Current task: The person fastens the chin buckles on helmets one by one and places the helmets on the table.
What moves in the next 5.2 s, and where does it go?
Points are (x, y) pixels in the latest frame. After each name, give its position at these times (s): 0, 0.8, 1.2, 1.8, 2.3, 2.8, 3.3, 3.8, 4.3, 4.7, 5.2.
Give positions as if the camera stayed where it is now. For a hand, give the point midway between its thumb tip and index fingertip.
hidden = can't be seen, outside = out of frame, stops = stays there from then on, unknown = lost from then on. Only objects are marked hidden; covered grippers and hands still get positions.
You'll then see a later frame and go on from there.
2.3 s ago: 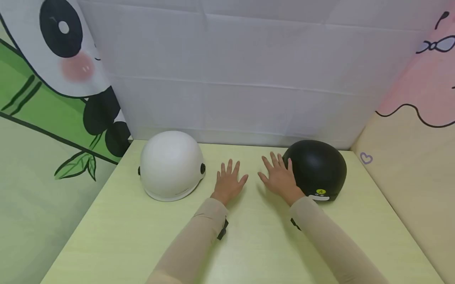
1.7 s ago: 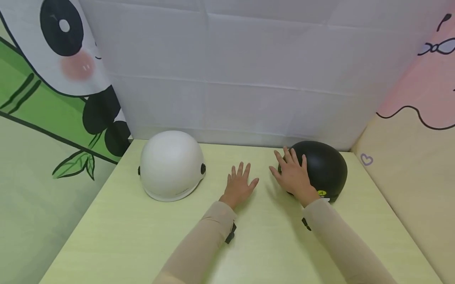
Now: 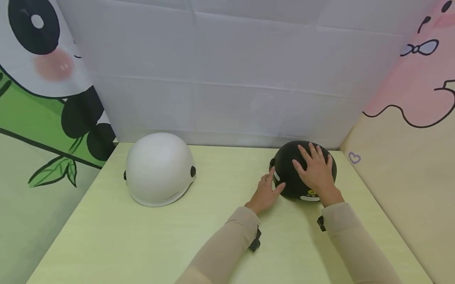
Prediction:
black helmet with chin strap: (304, 170) (304, 170) (304, 170) (303, 171) (301, 169) (298, 167) (294, 163) (291, 161) stops
left hand: (272, 174) (276, 171) (278, 171) (278, 170) (278, 167) (279, 163) (278, 159) stops
right hand: (290, 153) (295, 155) (294, 156) (295, 157) (298, 154) (300, 153) (302, 150) (304, 150) (305, 153) (305, 155) (306, 156)

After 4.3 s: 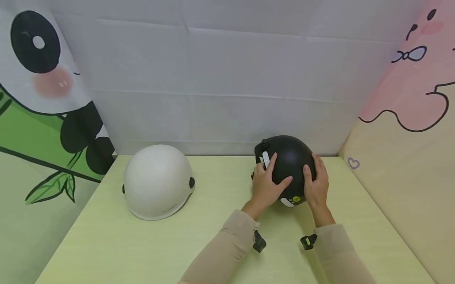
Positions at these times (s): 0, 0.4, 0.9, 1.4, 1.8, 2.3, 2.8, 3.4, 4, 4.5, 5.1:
black helmet with chin strap: (286, 170) (285, 169) (286, 168) (286, 169) (288, 169) (288, 170) (287, 169) (289, 169) (289, 168) (284, 168) (274, 171)
left hand: (277, 164) (278, 164) (275, 165) (272, 168) (273, 168) (268, 170) (263, 180) (268, 180) (268, 176) (266, 176) (258, 181)
right hand: (302, 159) (302, 161) (304, 163) (304, 159) (292, 140) unknown

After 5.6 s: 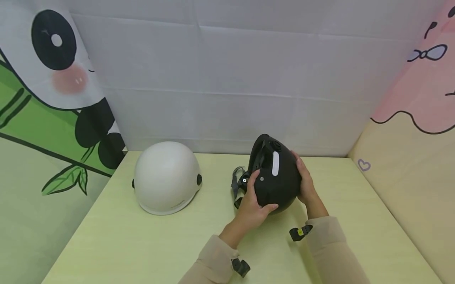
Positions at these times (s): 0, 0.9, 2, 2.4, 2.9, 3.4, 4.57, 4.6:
black helmet with chin strap: (275, 174) (271, 178) (267, 183) (267, 182) (267, 181) (267, 182) hidden hidden
left hand: (261, 187) (256, 196) (251, 208) (252, 206) (256, 203) (258, 202) (221, 181) (221, 181)
right hand: (288, 155) (282, 160) (279, 166) (279, 164) (271, 154) (259, 155) unknown

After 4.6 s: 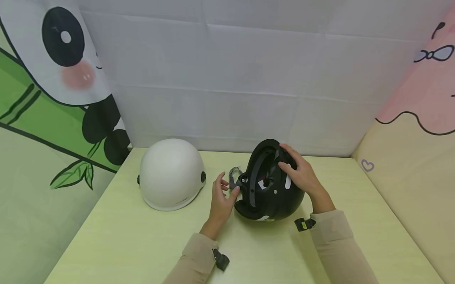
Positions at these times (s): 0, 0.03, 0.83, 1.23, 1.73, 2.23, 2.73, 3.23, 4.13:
left hand: (226, 179) (225, 179) (228, 172) (234, 176) (237, 178) (237, 178) (235, 178) (235, 179) (232, 178)

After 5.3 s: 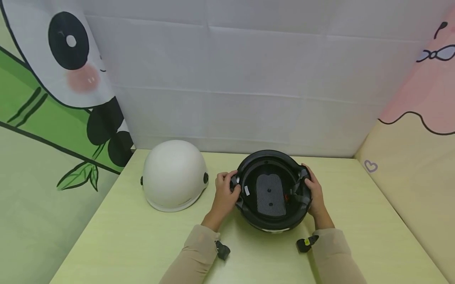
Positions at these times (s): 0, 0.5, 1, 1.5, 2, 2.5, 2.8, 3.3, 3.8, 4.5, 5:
left hand: (232, 177) (233, 176) (236, 176) (236, 174) (235, 173) (226, 170) (219, 173) (221, 174) (224, 175) (226, 176) (227, 181)
right hand: (296, 171) (296, 173) (298, 175) (298, 175) (296, 175) (294, 173) (291, 173) (290, 176) (287, 179) (288, 183) (289, 184)

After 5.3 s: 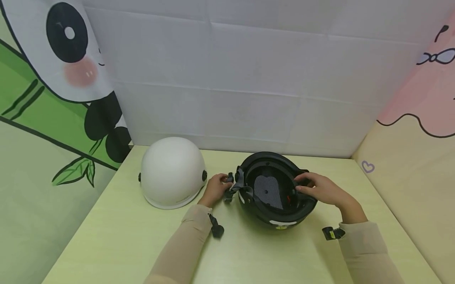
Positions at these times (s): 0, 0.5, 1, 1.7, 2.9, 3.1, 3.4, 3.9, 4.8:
left hand: (224, 179) (222, 177) (222, 176) (222, 175) (221, 171) (221, 171) (221, 171) (219, 169) (225, 162)
right hand: (288, 183) (289, 184) (289, 185) (287, 191) (292, 196) (292, 197) (292, 197) (290, 196) (288, 190)

